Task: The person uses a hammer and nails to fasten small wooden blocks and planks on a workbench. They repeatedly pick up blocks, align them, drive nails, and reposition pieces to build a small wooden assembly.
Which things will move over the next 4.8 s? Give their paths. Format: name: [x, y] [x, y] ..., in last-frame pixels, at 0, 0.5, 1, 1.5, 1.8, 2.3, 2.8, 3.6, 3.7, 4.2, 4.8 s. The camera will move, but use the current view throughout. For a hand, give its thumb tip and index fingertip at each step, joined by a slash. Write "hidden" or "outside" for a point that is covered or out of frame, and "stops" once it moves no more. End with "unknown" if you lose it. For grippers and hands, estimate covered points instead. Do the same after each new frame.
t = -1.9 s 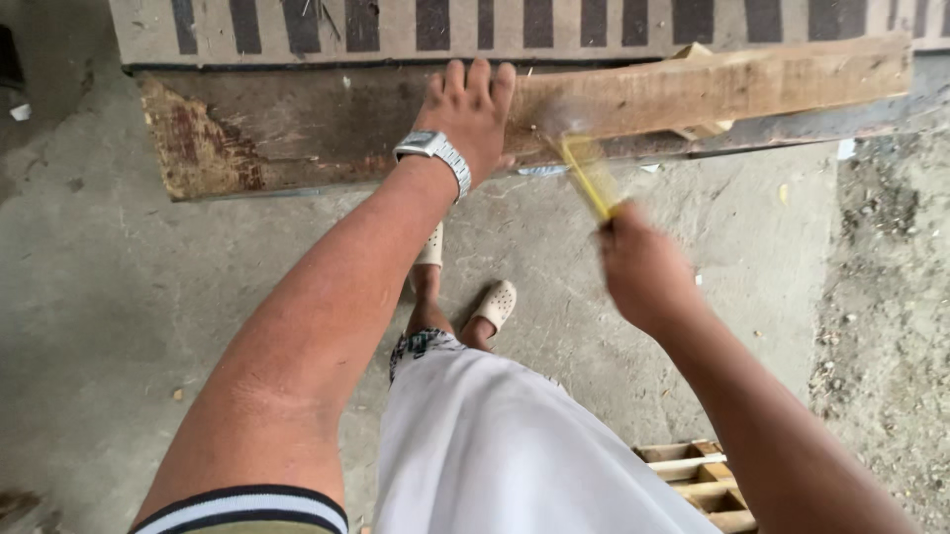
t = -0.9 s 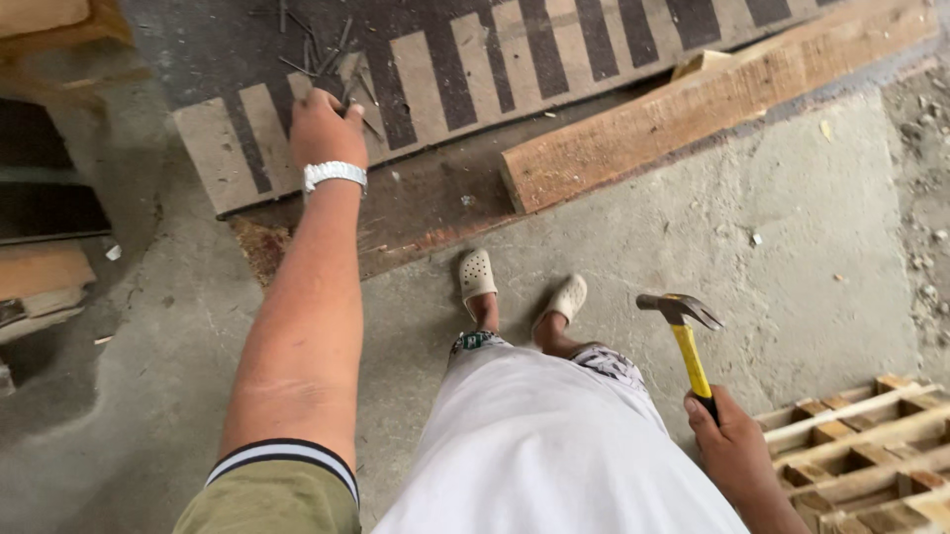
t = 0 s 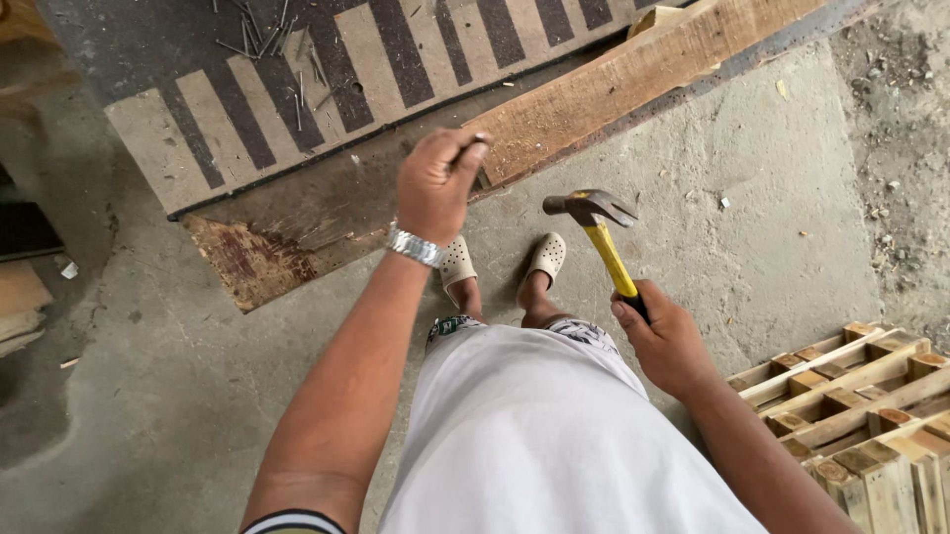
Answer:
yellow-handled claw hammer: [609, 255] [588, 191] [598, 158] [630, 162] [665, 152] [650, 165] [579, 187] [567, 198] [572, 214] [689, 346] [709, 301]
small pale wooden block: [661, 27] [661, 27] [661, 27] [661, 27] [661, 27] [661, 27] [661, 27] [661, 27] [661, 27] [661, 27] [632, 85]
steel nail: [484, 141] [502, 143] [503, 144] [503, 141] [503, 141] [503, 141] hidden hidden hidden hidden hidden
left hand: [482, 143]/[485, 145] [502, 148]/[500, 137] [504, 149]/[503, 137] [521, 197]/[475, 109] [519, 188]/[478, 110] [524, 188]/[486, 113] [523, 194]/[487, 118] [511, 196]/[477, 125] [504, 195]/[469, 122] [545, 162]/[520, 57] [596, 113]/[584, 28]
right hand: [617, 305]/[620, 304] [611, 262]/[615, 248] [609, 229]/[612, 228] [638, 248]/[640, 238] [639, 231]/[644, 223] [622, 221]/[629, 220] [621, 230]/[624, 233] [600, 246]/[609, 247] [588, 261]/[598, 262] [678, 370]/[686, 377] [705, 325]/[707, 330]

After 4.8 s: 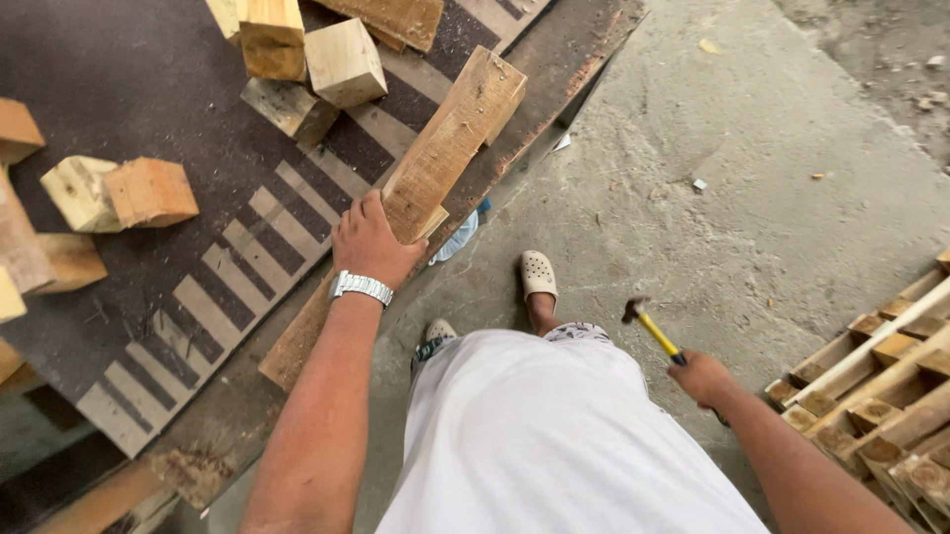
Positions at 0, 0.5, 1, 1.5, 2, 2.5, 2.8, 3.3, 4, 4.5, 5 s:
yellow-handled claw hammer: [659, 335] [674, 306] [678, 317] [679, 318] [671, 312] [625, 276] [512, 218] [494, 229] stops
long wooden plank with end blocks: [401, 212] [414, 209] stops
left hand: [423, 243]/[375, 190] [426, 254]/[379, 197] [428, 250]/[384, 191] [427, 254]/[381, 186] [428, 248]/[384, 185] [416, 261]/[358, 204] [419, 257]/[359, 211] [427, 255]/[367, 210] stops
right hand: [659, 365]/[671, 366] [673, 332]/[685, 334] [678, 346]/[690, 350] [678, 345]/[690, 348] [669, 339]/[681, 343] [643, 309]/[641, 296] [539, 266]/[528, 222] [522, 269]/[510, 226] [517, 266]/[505, 223] stops

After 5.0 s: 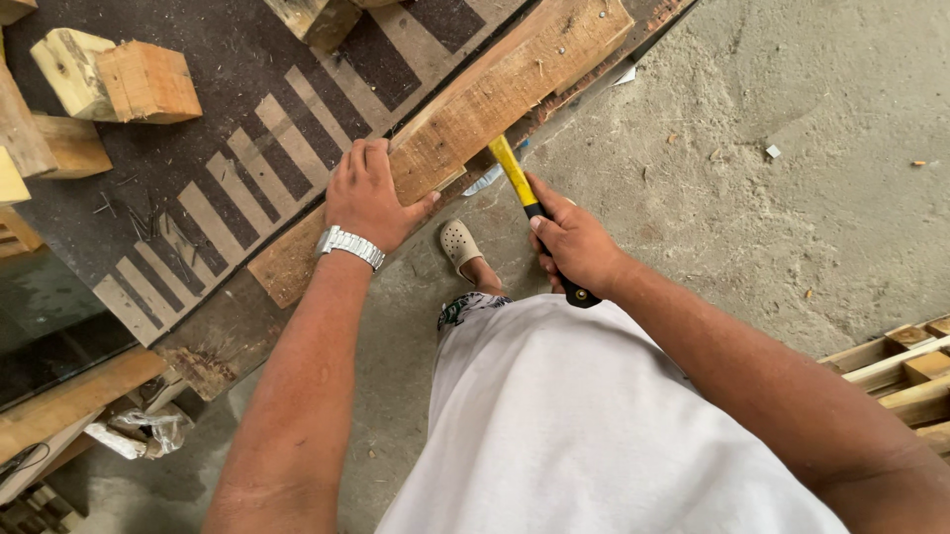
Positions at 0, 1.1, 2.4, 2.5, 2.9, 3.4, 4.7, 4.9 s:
yellow-handled claw hammer: [515, 175] [533, 184] [486, 172] [486, 172] [485, 173] [528, 157] [721, 425] [693, 430]
long wooden plank with end blocks: [436, 144] [438, 141] [435, 143] [435, 142] [439, 142] [436, 140] [408, 174] [408, 174]
left hand: [436, 196]/[383, 141] [411, 217]/[369, 143] [437, 196]/[392, 122] [439, 195]/[395, 121] [438, 196]/[395, 122] [394, 223]/[348, 130] [364, 333]/[317, 312] [437, 458]/[410, 436]
right hand: [534, 225]/[529, 173] [562, 234]/[548, 187] [488, 193]/[474, 145] [490, 193]/[476, 145] [490, 196]/[479, 148] [539, 202]/[533, 150] [710, 434]/[718, 438] [683, 446]/[690, 440]

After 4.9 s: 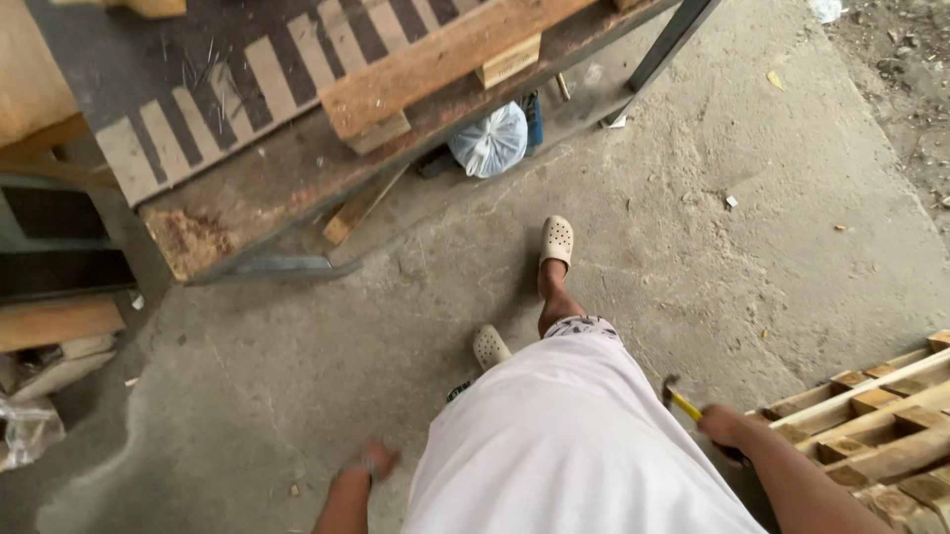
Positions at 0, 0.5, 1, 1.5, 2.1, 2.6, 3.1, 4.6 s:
yellow-handled claw hammer: [689, 408] [689, 352] [715, 361] [740, 370] [686, 289] [686, 330] [658, 283] [596, 62]
left hand: [408, 437]/[378, 413] [440, 432]/[423, 417] [517, 386]/[501, 368] [495, 437]/[483, 426] [280, 182]/[275, 181] [224, 126]/[216, 128] [258, 109]/[250, 106] [532, 47]/[529, 40]
right hand: [680, 422]/[684, 423] [680, 373]/[685, 370] [750, 431]/[752, 421] [733, 390]/[737, 371] [671, 309]/[685, 291] [668, 347]/[689, 332] [650, 309]/[671, 301] [591, 123]/[605, 105]

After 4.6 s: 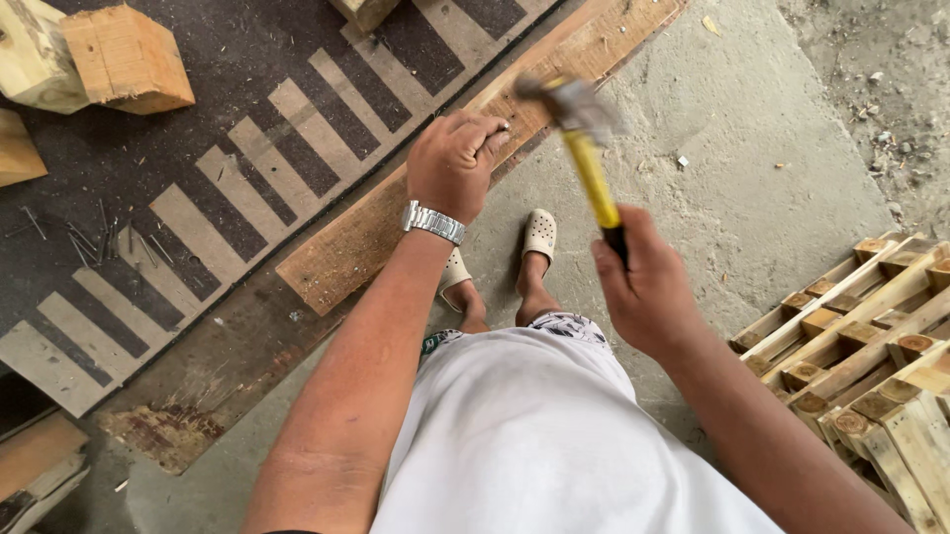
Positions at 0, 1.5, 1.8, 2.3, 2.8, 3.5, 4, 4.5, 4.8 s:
yellow-handled claw hammer: [591, 172] [582, 181] [905, 174] [691, 170] [557, 199] [561, 189] [551, 180] [586, 268] [560, 257]
steel nail: hidden hidden hidden hidden hidden hidden hidden [379, 152] [424, 173]
left hand: [502, 134]/[498, 128] [499, 186]/[446, 125] [501, 184]/[449, 126] [500, 185]/[449, 127] [502, 186]/[452, 130] [493, 181]/[440, 126] [478, 181]/[425, 123] [373, 167]/[385, 140] [415, 184]/[430, 151]
right hand: [598, 244]/[608, 219] [620, 230]/[632, 228] [685, 223]/[687, 227] [639, 233]/[646, 236] [598, 235]/[613, 232] [585, 227]/[608, 225] [571, 241]/[584, 242] [586, 317]/[593, 330] [571, 311]/[574, 320]

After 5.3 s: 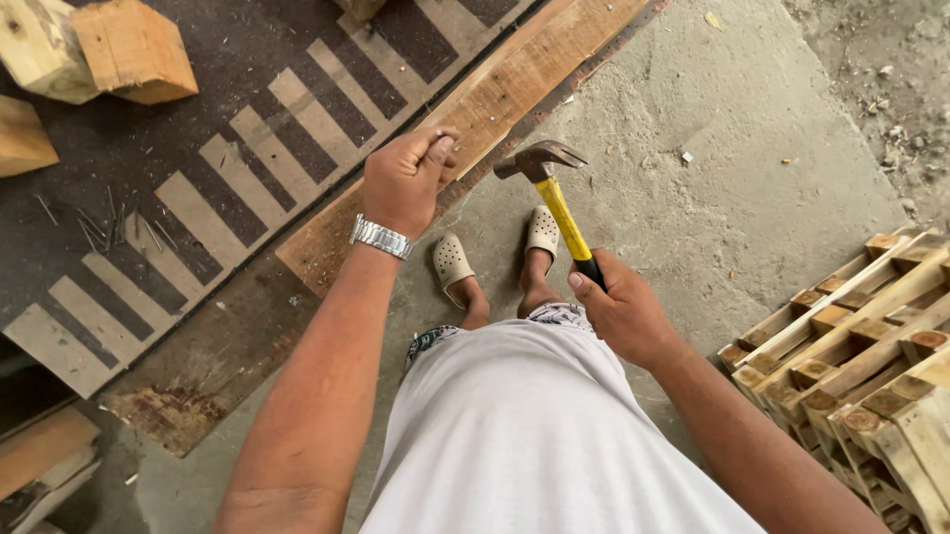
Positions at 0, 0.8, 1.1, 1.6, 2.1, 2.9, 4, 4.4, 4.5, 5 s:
yellow-handled claw hammer: [563, 217] [552, 185] [553, 186] [606, 188] [693, 207] [832, 249] [586, 158] [589, 191] [544, 176] [574, 149]
steel nail: [448, 144] [465, 138] [470, 141] [471, 145] [471, 145] [471, 145] hidden hidden hidden hidden
left hand: [451, 147]/[455, 134] [475, 145]/[474, 141] [477, 148]/[475, 147] [478, 179]/[429, 121] [477, 190]/[415, 142] [475, 194]/[418, 145] [472, 193]/[412, 141] [461, 201]/[405, 151] [458, 205]/[402, 152] [423, 238]/[378, 184]
right hand: [573, 277]/[581, 287] [563, 238]/[574, 228] [570, 244]/[582, 235] [589, 249]/[599, 240] [601, 222]/[597, 234] [622, 235]/[623, 233] [586, 221]/[596, 219] [582, 205]/[589, 197] [579, 200]/[593, 193] [603, 172]/[615, 168]

